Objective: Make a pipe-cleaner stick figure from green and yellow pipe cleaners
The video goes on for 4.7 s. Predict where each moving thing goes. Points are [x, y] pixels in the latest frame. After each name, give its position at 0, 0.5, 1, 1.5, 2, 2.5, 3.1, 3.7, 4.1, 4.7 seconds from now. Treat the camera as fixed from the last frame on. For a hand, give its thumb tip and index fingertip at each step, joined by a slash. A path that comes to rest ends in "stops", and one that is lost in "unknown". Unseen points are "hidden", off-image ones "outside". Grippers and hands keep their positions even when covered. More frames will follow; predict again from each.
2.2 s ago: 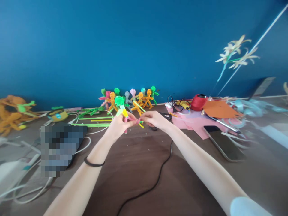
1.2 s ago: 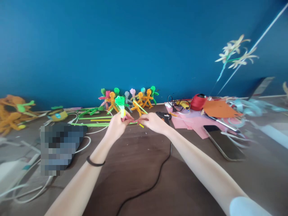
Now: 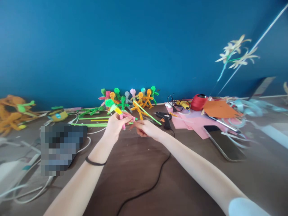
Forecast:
green, yellow and pink pipe-cleaner figure: [118, 111] [123, 113] [125, 112] [126, 113] [126, 112] [122, 110] [129, 113] [130, 114] [127, 110] [122, 109]
left hand: [135, 117]/[130, 117] [133, 121]/[132, 121] [137, 120]/[134, 118] [138, 121]/[134, 120] [137, 120]/[135, 116] [132, 115]/[130, 115] [132, 121]/[132, 120] [139, 124]/[136, 120] [137, 117]/[132, 112] [131, 116]/[130, 116]
right hand: [133, 123]/[130, 131] [134, 125]/[135, 131] [137, 120]/[141, 123] [137, 118]/[141, 122] [137, 118]/[140, 123] [133, 122]/[133, 131] [139, 123]/[139, 129] [138, 120]/[141, 123] [137, 117]/[141, 124] [132, 125]/[131, 132]

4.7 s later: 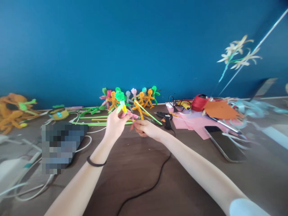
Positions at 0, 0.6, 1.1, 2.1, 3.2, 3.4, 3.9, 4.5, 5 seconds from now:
green, yellow and pink pipe-cleaner figure: [124, 109] [132, 113] [133, 111] [127, 111] [134, 116] [135, 116] [127, 111] [123, 110] [127, 110]
left hand: [132, 115]/[131, 115] [135, 121]/[134, 121] [138, 117]/[140, 116] [136, 115]/[132, 114] [135, 120]/[133, 118] [138, 123]/[135, 118] [134, 116]/[129, 116] [133, 113]/[129, 113] [136, 115]/[133, 115]
right hand: [133, 125]/[132, 131] [141, 117]/[142, 125] [140, 115]/[143, 119] [136, 118]/[136, 125] [141, 120]/[140, 127] [140, 119]/[140, 124] [135, 123]/[138, 125] [133, 118]/[133, 120] [136, 121]/[140, 120]

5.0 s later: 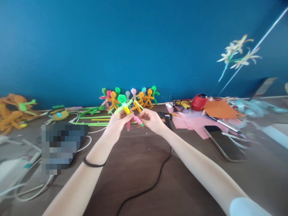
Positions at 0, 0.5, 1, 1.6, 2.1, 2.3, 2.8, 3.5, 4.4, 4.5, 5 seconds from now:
green, yellow and pink pipe-cleaner figure: [126, 110] [132, 112] [131, 113] [131, 113] [129, 111] [127, 110] [126, 111] [134, 114] [132, 113] stops
left hand: [135, 114]/[133, 115] [139, 119]/[138, 119] [131, 119]/[133, 119] [138, 120]/[135, 119] [139, 117]/[136, 114] [137, 115]/[134, 114] [131, 114]/[128, 116] [138, 120]/[136, 117] [138, 119]/[135, 117] [138, 119]/[135, 118] [134, 115]/[132, 124]
right hand: [136, 121]/[140, 120] [138, 123]/[141, 123] [136, 129]/[135, 132] [140, 121]/[142, 122] [141, 118]/[142, 119] [139, 118]/[141, 120] [130, 122]/[131, 124] [140, 116]/[141, 120] [138, 117]/[138, 119] [137, 119]/[137, 119] [136, 120]/[135, 119]

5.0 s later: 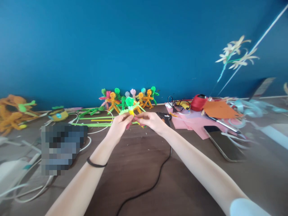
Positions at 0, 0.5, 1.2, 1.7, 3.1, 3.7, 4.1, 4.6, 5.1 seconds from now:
green, yellow and pink pipe-cleaner figure: [131, 112] [134, 114] [131, 113] [129, 112] [132, 113] [134, 114] [132, 114] [132, 115] [135, 117]
left hand: [133, 116]/[131, 125] [136, 117]/[135, 123] [134, 117]/[132, 126] [133, 116]/[134, 123] [134, 117]/[131, 128] [136, 118]/[137, 119] [134, 117]/[135, 117] [135, 119]/[137, 118] [138, 123]/[137, 120]
right hand: [135, 120]/[134, 120] [137, 123]/[134, 122] [136, 120]/[135, 122] [136, 120]/[137, 122] [136, 120]/[139, 121] [136, 121]/[139, 123] [136, 124]/[136, 121] [135, 123]/[139, 122] [136, 124]/[140, 124]

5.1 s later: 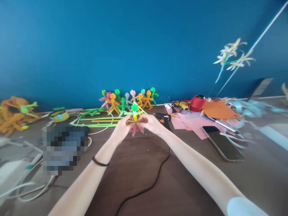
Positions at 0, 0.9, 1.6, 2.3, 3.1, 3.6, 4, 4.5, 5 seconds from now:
green, yellow and pink pipe-cleaner figure: [135, 118] [143, 113] [149, 101] stops
light green pipe cleaners: [98, 126] [98, 126] [98, 126] [98, 126] [110, 125] [111, 123] [111, 125] [109, 124] [107, 125]
left hand: [138, 124]/[136, 121] [128, 120]/[129, 117] [115, 116]/[116, 114] [114, 120]/[117, 119] [119, 127]/[122, 127] [122, 125]/[124, 126] [119, 124]/[121, 125] [122, 124]/[124, 124] [120, 123]/[123, 124]
right hand: [136, 125]/[139, 125] [148, 110]/[148, 108] [152, 99]/[152, 98] [153, 100]/[153, 98] [138, 120]/[136, 119] [132, 126]/[129, 126] [132, 125]/[130, 122] [132, 124]/[131, 120] [133, 122]/[131, 120]

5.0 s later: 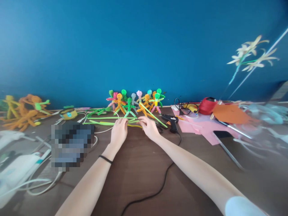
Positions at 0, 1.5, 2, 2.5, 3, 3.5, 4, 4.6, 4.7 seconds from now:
light green pipe cleaners: [113, 124] [115, 125] [116, 125] [116, 124] [114, 112] [108, 114] [116, 116] [129, 124] [130, 126]
left hand: [127, 123]/[129, 123] [133, 124]/[134, 126] [134, 124]/[135, 126] [133, 124]/[134, 123] [126, 115]/[127, 117] [110, 110]/[111, 112] [115, 114]/[116, 117] [131, 124]/[131, 130] [132, 125]/[131, 131]
right hand: [140, 123]/[137, 120] [138, 124]/[135, 121] [139, 124]/[136, 120] [139, 123]/[137, 124] [140, 120]/[140, 123] [139, 122]/[140, 125] [145, 115]/[145, 116] [153, 107]/[153, 109] [153, 107]/[153, 109]

